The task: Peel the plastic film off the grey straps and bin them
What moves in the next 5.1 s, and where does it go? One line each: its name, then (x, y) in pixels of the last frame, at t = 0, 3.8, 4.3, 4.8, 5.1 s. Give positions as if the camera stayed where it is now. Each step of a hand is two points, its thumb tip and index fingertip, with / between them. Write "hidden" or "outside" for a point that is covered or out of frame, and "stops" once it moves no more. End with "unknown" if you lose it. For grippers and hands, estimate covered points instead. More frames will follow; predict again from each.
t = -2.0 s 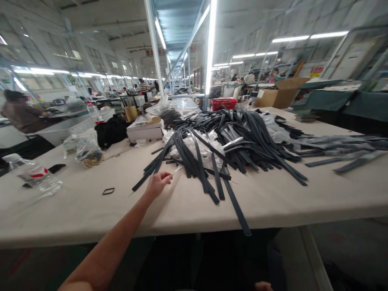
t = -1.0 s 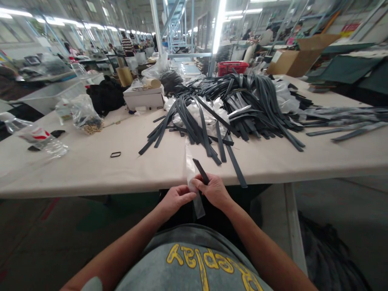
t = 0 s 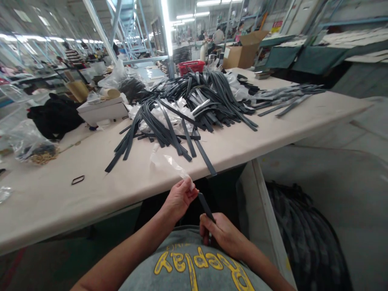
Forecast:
translucent plastic sleeve: (172, 163) (172, 210) (172, 203) (184, 195) (198, 180)
dark grey strap: (208, 212) (185, 223) (185, 218) (203, 212) (217, 201)
left hand: (190, 177)/(190, 185) (215, 239)/(220, 230) (217, 244)/(223, 233) (226, 234)/(225, 229) (245, 229)/(243, 231)

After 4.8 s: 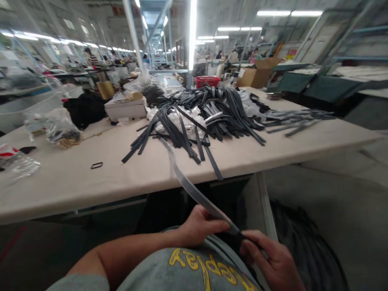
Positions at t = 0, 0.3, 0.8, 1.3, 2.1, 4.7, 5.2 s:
translucent plastic sleeve: (193, 191) (208, 178) (230, 189) (213, 185) (246, 235) hidden hidden
dark grey strap: (209, 208) (224, 199) (237, 209) (217, 205) (246, 235) hidden hidden
translucent plastic sleeve: hidden hidden hidden hidden hidden (200, 118) (208, 139)
left hand: (231, 226)/(229, 225) (248, 225)/(246, 229) (235, 225)/(236, 223) unknown
right hand: (247, 245)/(241, 243) (259, 243)/(252, 238) (271, 270)/(253, 258) (307, 248)/(275, 240) (298, 193)/(273, 188) (200, 118)/(203, 120) (216, 150)/(215, 151)

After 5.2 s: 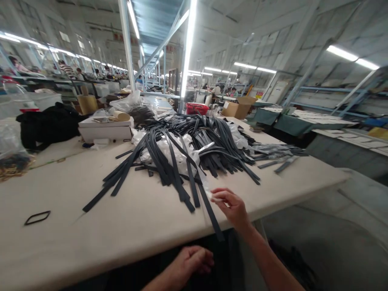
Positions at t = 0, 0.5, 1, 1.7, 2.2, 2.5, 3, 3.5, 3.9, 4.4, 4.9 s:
translucent plastic sleeve: (204, 182) (206, 220) (202, 218) (210, 207) (214, 209) (214, 206) (206, 209) (210, 219) (209, 220) (205, 212) (208, 211)
dark grey strap: (210, 213) (210, 213) (207, 199) (217, 257) outside (227, 261) (255, 265) (239, 234) (224, 229) (233, 282) (230, 277)
left hand: (204, 248)/(213, 258) (217, 260)/(218, 267) (212, 251)/(203, 253) (214, 229)/(216, 230) (230, 241)/(229, 243) (229, 240)/(227, 239) (212, 231)/(219, 232) (220, 252)/(225, 259) (221, 248)/(221, 254) (218, 235)/(218, 241) (221, 238)/(220, 242)
right hand: (216, 198)/(214, 199) (214, 245)/(210, 250) (211, 206)/(209, 198) outside unknown

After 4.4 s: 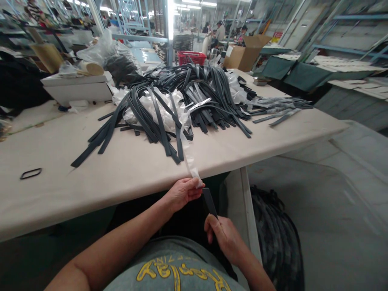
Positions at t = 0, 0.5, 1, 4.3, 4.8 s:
translucent plastic sleeve: (190, 162) (192, 159) (193, 159) (247, 199) (255, 216)
dark grey strap: (211, 208) (209, 206) (207, 208) (260, 229) (275, 256)
left hand: (200, 178)/(201, 183) (202, 179)/(202, 183) (202, 181)/(203, 186) outside/(251, 284) (280, 268)/(274, 262)
right hand: (209, 212)/(207, 233) (204, 211)/(202, 232) (201, 213)/(201, 237) unknown

